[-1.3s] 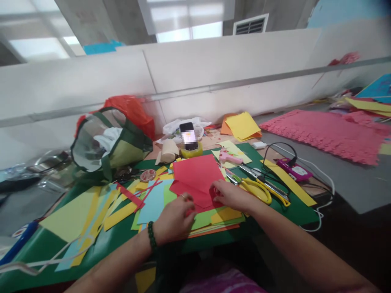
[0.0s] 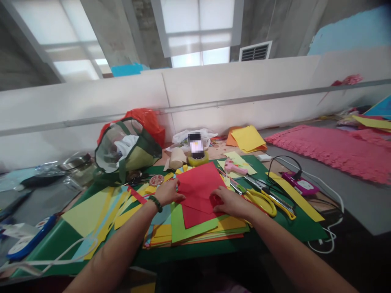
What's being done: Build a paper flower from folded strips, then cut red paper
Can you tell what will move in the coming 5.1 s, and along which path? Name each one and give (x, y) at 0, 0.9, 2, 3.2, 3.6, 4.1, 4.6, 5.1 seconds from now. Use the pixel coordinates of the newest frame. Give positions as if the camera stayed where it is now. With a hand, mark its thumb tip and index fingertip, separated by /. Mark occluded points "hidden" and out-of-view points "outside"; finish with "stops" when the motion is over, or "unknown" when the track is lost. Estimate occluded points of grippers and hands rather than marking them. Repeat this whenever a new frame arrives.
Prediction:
wide red paper strip: (197, 201) (217, 235) (210, 197) (211, 190) (211, 190) (208, 191) (208, 188) (210, 191)
left hand: (184, 198)/(180, 188) (207, 205)/(213, 205) (205, 217)/(204, 218) (204, 212)/(205, 204) (204, 211)/(210, 206) (201, 207)/(204, 204) (206, 214)/(211, 207) (208, 207)/(209, 209)
right hand: (215, 211)/(211, 199) (214, 195)/(210, 198) (212, 203)/(220, 213) (214, 198)/(221, 205) (215, 199)/(220, 204) (214, 201)/(220, 206) (213, 199)/(220, 204) (214, 199)/(216, 195)

